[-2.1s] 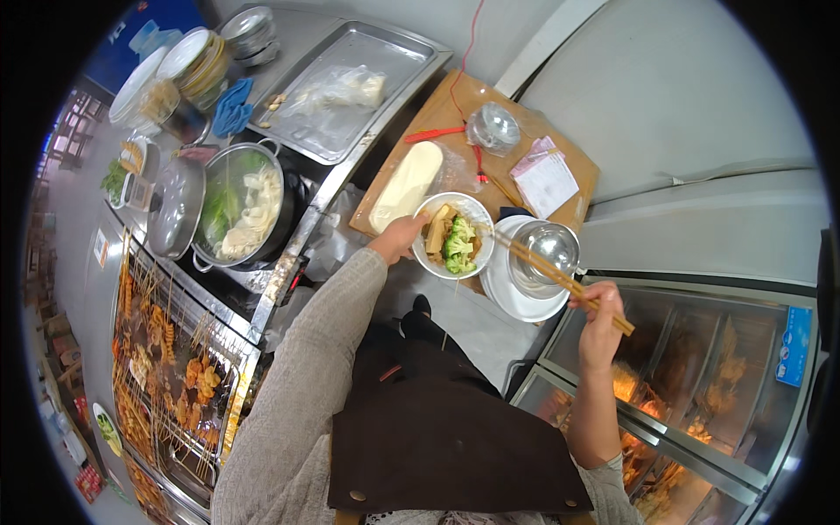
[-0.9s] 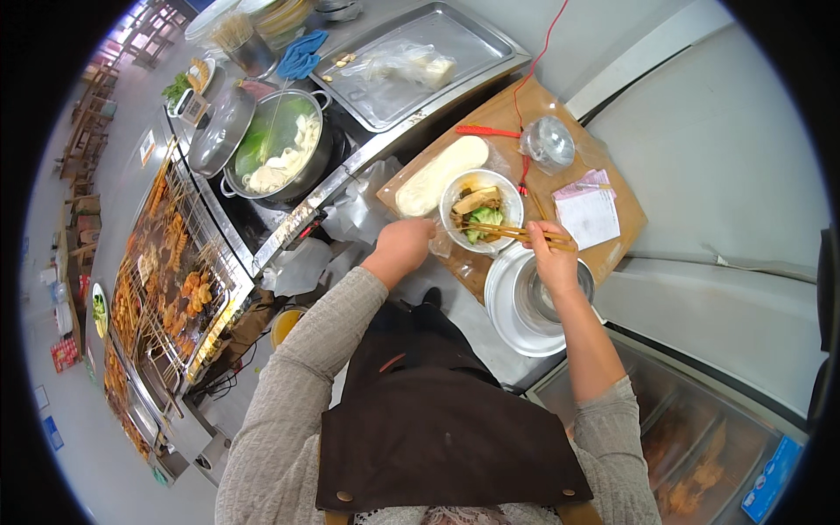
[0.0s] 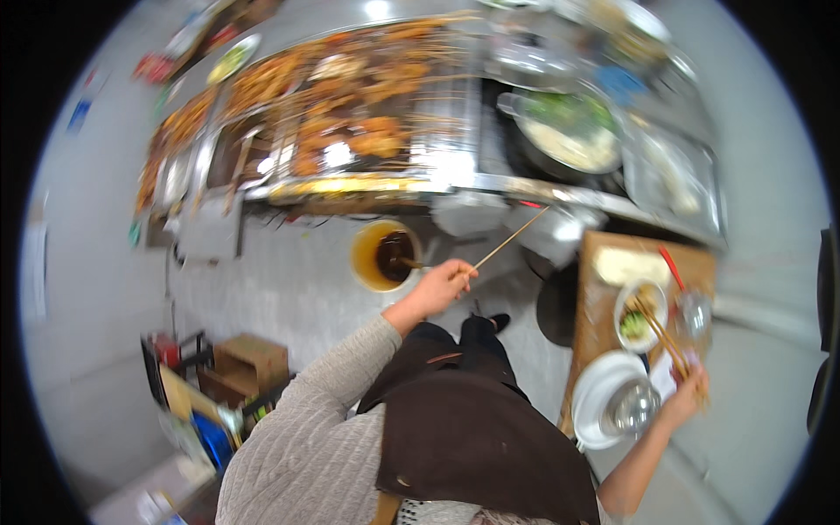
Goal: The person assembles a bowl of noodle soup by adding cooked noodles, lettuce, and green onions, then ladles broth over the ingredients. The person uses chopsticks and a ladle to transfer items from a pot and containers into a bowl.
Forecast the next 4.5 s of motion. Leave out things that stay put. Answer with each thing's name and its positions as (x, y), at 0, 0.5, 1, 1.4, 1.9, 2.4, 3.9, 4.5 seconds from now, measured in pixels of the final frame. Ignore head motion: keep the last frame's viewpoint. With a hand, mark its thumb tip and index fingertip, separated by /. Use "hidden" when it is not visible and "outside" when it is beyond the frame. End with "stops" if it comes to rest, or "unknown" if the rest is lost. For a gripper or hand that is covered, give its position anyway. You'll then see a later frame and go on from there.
white bowl: (640, 315) (640, 315) (640, 315) (640, 315) (649, 311) (612, 284) (507, 199) (508, 195)
pair of long wooden chopsticks: (669, 345) (449, 282) (503, 285) (662, 379) (669, 413) (699, 334) (633, 155) (630, 149)
left hand: (469, 279)/(475, 278) (295, 379)/(300, 374) (311, 334)/(313, 337) (537, 289)/(540, 285) (630, 308)/(632, 303) (576, 294)/(591, 282) (480, 228)/(488, 215) (481, 226)/(487, 210)
right hand: (696, 365)/(688, 362) (490, 265)/(485, 271) (551, 286)/(541, 288) (680, 415)/(671, 407) (682, 452)/(675, 444) (721, 378)/(715, 367) (646, 144)/(641, 152) (657, 146)/(651, 147)

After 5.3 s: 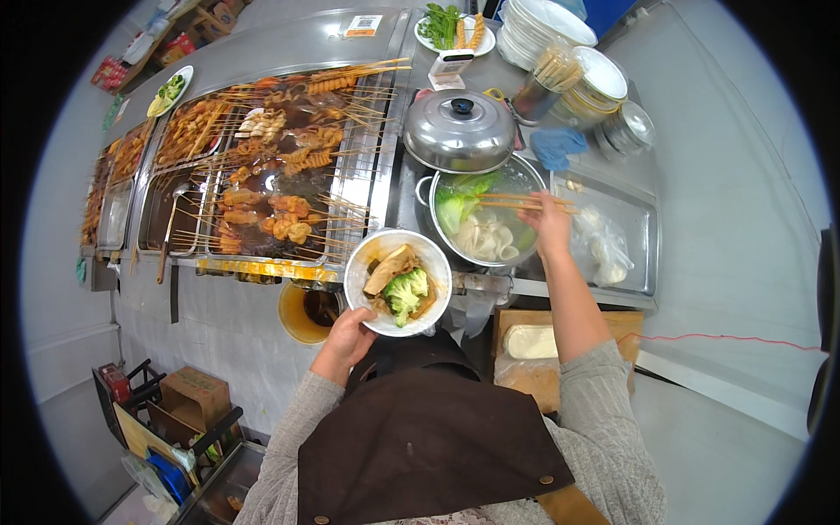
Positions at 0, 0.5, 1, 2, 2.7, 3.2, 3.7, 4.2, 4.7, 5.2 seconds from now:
pair of long wooden chopsticks: (528, 202) (571, 230) (530, 232) (575, 248) (519, 252) (534, 233) (544, 255) (553, 252) (505, 249) (577, 241)
wide white noodles: (486, 238) (486, 238) (485, 225) (484, 227) (488, 219) (483, 220) (485, 214) (483, 213) (487, 207) (480, 207)
green lettuce leaves: (463, 202) (487, 192) stops
left hand: (372, 314)/(382, 292) (368, 308)/(379, 290) (369, 310)/(380, 291) (375, 306)/(384, 290) (376, 299)/(384, 286) (373, 293)/(382, 281) (361, 293)/(374, 283) (361, 293)/(375, 279) (360, 302)/(373, 285) (354, 304)/(369, 287)
right hand: (544, 191)/(533, 194) (601, 224)/(588, 222) (547, 221)/(539, 223) (607, 246)/(595, 244) (541, 243)/(528, 246) (568, 249)/(556, 248) (564, 253)/(553, 250) (581, 255)/(568, 251) (523, 244)/(515, 244) (587, 240)/(579, 238)

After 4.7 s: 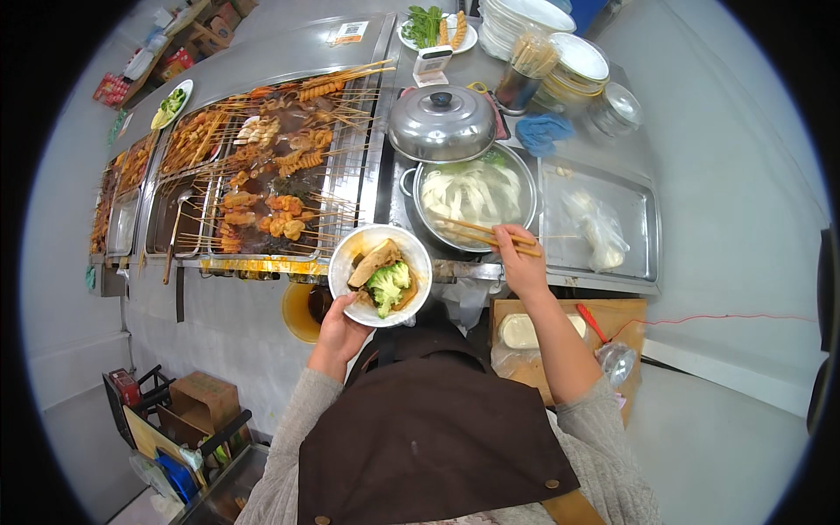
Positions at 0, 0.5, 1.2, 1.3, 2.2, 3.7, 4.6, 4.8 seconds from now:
white bowl: (381, 276) (376, 276) (374, 278) (374, 276) (372, 279) (326, 287) (337, 288) (340, 286)
pair of long wooden chopsticks: (490, 236) (563, 225) (502, 232) (519, 235) (562, 272) (436, 295) stops
wide white noodles: (470, 197) (463, 197) (461, 195) (458, 199) (456, 208) stops
left hand: (351, 294)/(365, 279) (346, 297)/(361, 281) (343, 294)/(359, 281) (343, 293)/(359, 279) (338, 295)/(356, 279) (292, 303)/(314, 282) (302, 305)/(324, 286) (304, 303)/(325, 284)
right hand: (507, 230)/(500, 232) (572, 222)/(565, 221) (518, 227)/(511, 227) (529, 229)/(524, 229) (587, 277)/(578, 274) (458, 276)/(454, 270) stops

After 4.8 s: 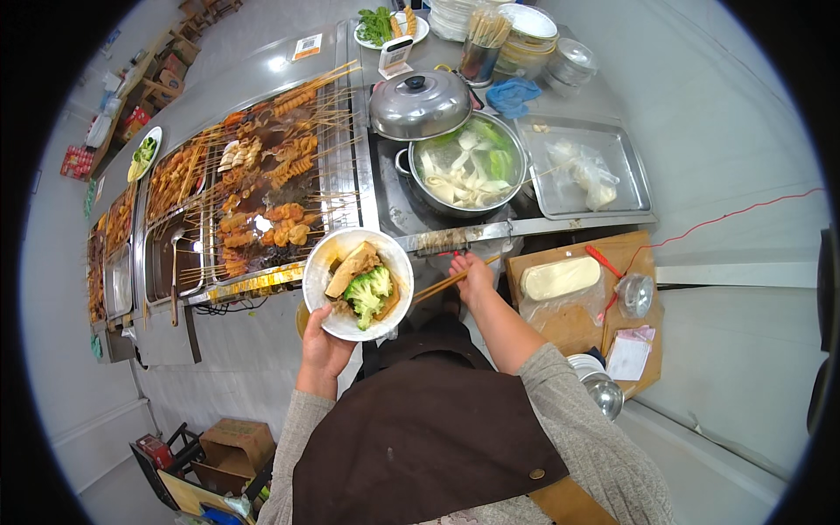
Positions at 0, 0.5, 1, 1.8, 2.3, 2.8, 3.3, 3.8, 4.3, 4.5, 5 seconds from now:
white bowl: (358, 283) (362, 281) (367, 280) (383, 271) (399, 269) (417, 229) (401, 223) (381, 237) (401, 261) (404, 262) (409, 263)
pair of long wooden chopsticks: (453, 280) (455, 279) (458, 279) (564, 188) (571, 201) (552, 191) (570, 251) (576, 222) (597, 173) (540, 183) (509, 186)
thin bamboo skewer: hidden (542, 178) (542, 178) (533, 180) (510, 196) (506, 187) (480, 229) (557, 208) (555, 216) (553, 221) (550, 234)
pale oyster mushrooms: hidden hidden hidden hidden (481, 201) (467, 168) (426, 212) (403, 222) (425, 250) stops
left hand: (327, 306)/(342, 286) (330, 302)/(344, 282) (335, 302)/(349, 282) (352, 291)/(365, 275) (372, 289)/(384, 276) (389, 244)/(402, 234) (372, 242)/(392, 232) (355, 256)/(373, 241) (372, 278)/(390, 266) (376, 279)/(392, 266) (382, 277)/(396, 268)
right hand: (468, 257)/(466, 252) (467, 257)/(465, 252) (469, 257)/(466, 253) (558, 191)/(555, 186) (535, 194)/(537, 195) (532, 194)/(527, 194) (524, 247)/(519, 240) (568, 227)/(574, 235) (610, 150)/(592, 156) (568, 167)/(556, 178) (521, 173)/(513, 175)

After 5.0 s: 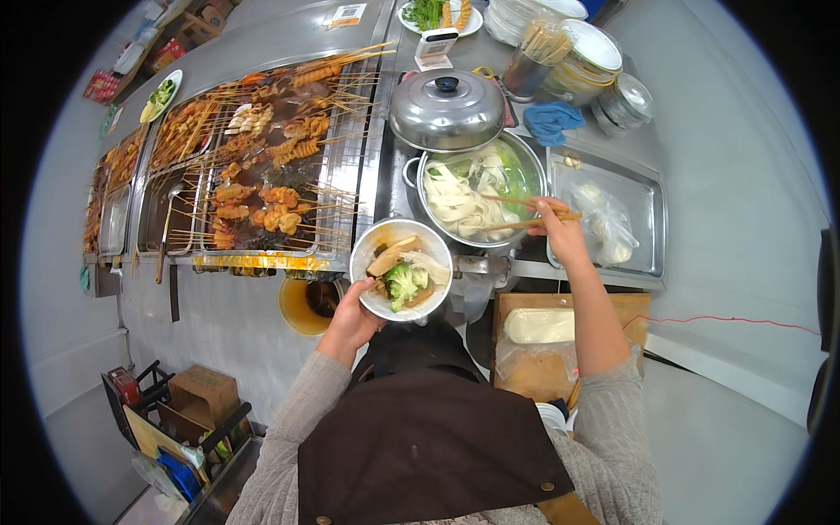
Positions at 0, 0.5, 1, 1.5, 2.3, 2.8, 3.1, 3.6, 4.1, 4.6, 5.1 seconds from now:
white bowl: (402, 269) (403, 256) stops
pair of long wooden chopsticks: (528, 214) (530, 232) (484, 267) (554, 238) (516, 213) (521, 232) (462, 268) (561, 243) (524, 213) (482, 251) (482, 293)
wide white noodles: (465, 199) (464, 197) (422, 232) (409, 246) (412, 242) (406, 242) (396, 243) (408, 250) (409, 249) (399, 249) (406, 252)
left hand: (370, 279)/(387, 270) (371, 264)/(385, 257) (363, 253)/(388, 250) (353, 249)/(389, 244) stops
right hand: (544, 203)/(535, 202) (554, 224)/(543, 226) (502, 253)/(491, 256) (582, 240)/(568, 232) (538, 198)/(529, 201) (550, 222)/(539, 226) (487, 250)/(476, 255) (576, 234)/(562, 228) (546, 201)/(538, 203) (526, 235)/(517, 239) (519, 286)/(512, 290)

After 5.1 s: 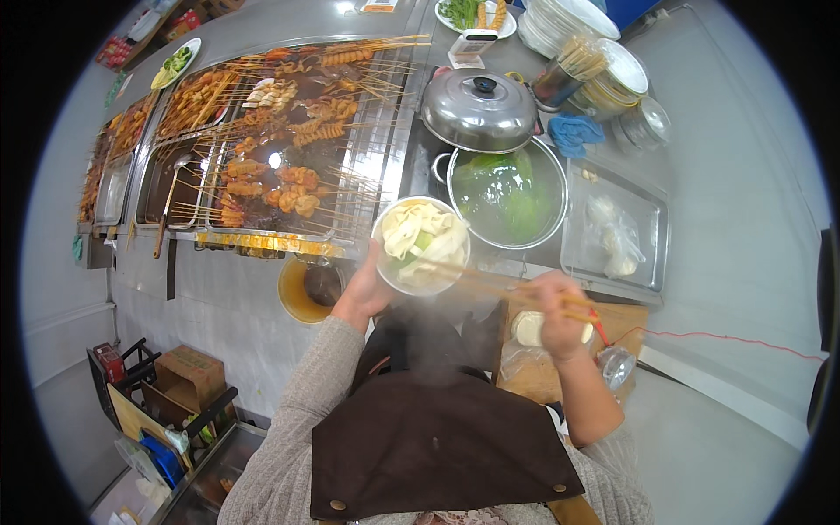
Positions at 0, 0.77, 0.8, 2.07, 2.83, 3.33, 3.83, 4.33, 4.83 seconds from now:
pair of long wooden chopsticks: (509, 289) (523, 231) (523, 233) (506, 273) (592, 209) (531, 182) (533, 204) (561, 216) (514, 254)
green lettuce leaves: (509, 192) (509, 192) (509, 192) (509, 192) (509, 192) (492, 188) (485, 188) (502, 179) (424, 242)
right hand: (546, 284)/(538, 288) (557, 234)/(548, 236) (558, 236)/(550, 238) (550, 274)/(539, 273) (597, 199)/(591, 190) (547, 168)/(536, 167) (562, 201)/(554, 203) (585, 219)/(576, 217) (537, 246)/(526, 248)

